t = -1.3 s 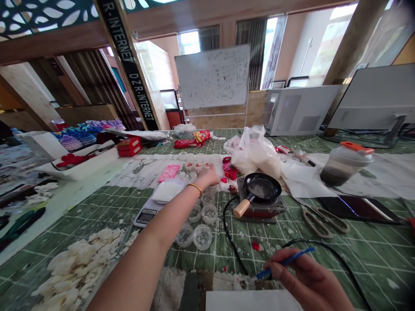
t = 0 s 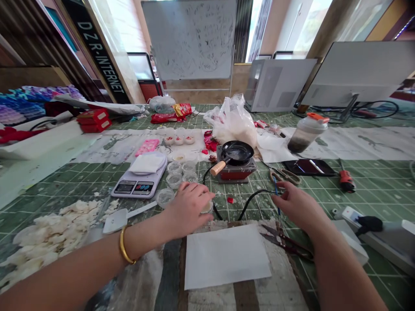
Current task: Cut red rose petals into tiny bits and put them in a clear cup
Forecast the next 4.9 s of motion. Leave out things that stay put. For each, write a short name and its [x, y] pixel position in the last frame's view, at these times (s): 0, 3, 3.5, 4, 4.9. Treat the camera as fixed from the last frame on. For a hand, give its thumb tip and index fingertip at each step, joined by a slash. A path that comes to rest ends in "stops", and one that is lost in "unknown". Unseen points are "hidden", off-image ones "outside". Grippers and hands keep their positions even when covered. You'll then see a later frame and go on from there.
blue paintbrush: [277, 194] [281, 202] stops
red rose petal: [230, 200] [197, 227] [197, 224] [197, 223] [195, 221]
dark metal thread snips: [285, 241] hidden hidden [237, 197] [223, 217]
left hand: [211, 214]/[215, 199] [192, 234]/[196, 236] [188, 233]/[197, 234] [196, 232]/[206, 230] [196, 221]/[195, 220]

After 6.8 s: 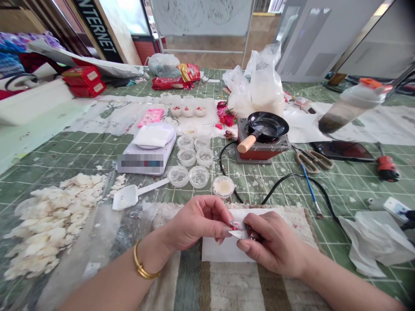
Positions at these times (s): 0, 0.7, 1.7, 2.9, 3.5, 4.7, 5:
red rose petal: [233, 226] [234, 231] [233, 230] [233, 230] [232, 230] [220, 209] [221, 211]
left hand: [234, 233]/[228, 223] [234, 236]/[227, 225] [233, 234]/[228, 226] [233, 235]/[227, 227] [232, 236]/[228, 225] [219, 215]/[215, 213] [221, 218]/[219, 218]
right hand: [238, 243]/[256, 243] [237, 247]/[254, 244] [239, 247]/[257, 246] [238, 245]/[256, 246] [238, 245]/[257, 245] [257, 219]/[264, 248] [257, 219]/[264, 248]

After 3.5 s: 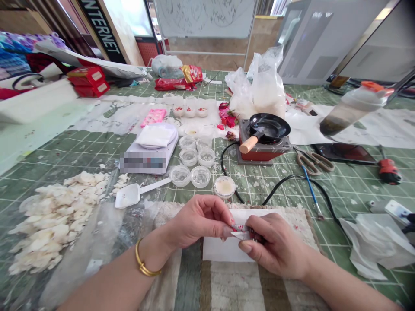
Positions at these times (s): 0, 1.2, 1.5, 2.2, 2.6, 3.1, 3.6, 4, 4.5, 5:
red rose petal: [233, 229] [222, 208] [223, 210] [224, 211] [227, 209] [234, 220] [235, 223] stops
left hand: [234, 235]/[229, 224] [221, 214]/[218, 212] [223, 217]/[221, 217] [224, 219]/[227, 220] [227, 217]/[226, 212] [233, 227]/[230, 219] [233, 229]/[232, 221] stops
right hand: [239, 244]/[258, 245] [258, 218]/[265, 247] [259, 218]/[265, 248] [253, 224]/[267, 249] [245, 238]/[264, 247] [241, 238]/[261, 245] [241, 242]/[261, 246] stops

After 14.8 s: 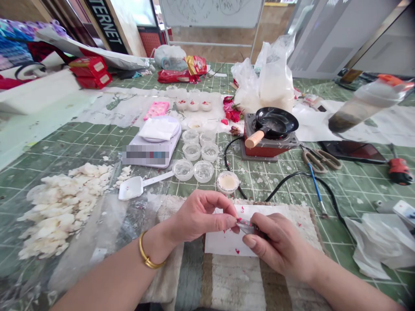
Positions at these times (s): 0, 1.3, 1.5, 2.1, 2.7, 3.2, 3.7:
red rose petal: [238, 220] [235, 227] [235, 227] [235, 227] [235, 227] [233, 207] [215, 174]
dark metal thread snips: [256, 230] [289, 220] [314, 217] hidden hidden hidden hidden
white paper sheet: [241, 237] [241, 237] [241, 237] [241, 237] [258, 241] [255, 219] [231, 178]
left hand: [238, 223]/[236, 220] [226, 204]/[226, 206] [220, 201]/[213, 205] [210, 213]/[205, 213] [216, 222]/[213, 221] [219, 206]/[218, 209] [201, 170]/[203, 178]
right hand: [243, 238]/[262, 243] [291, 226]/[299, 231] [313, 225]/[320, 229] [296, 226]/[290, 215] [294, 235]/[287, 205] [284, 216]/[273, 203] [259, 180]/[250, 169]

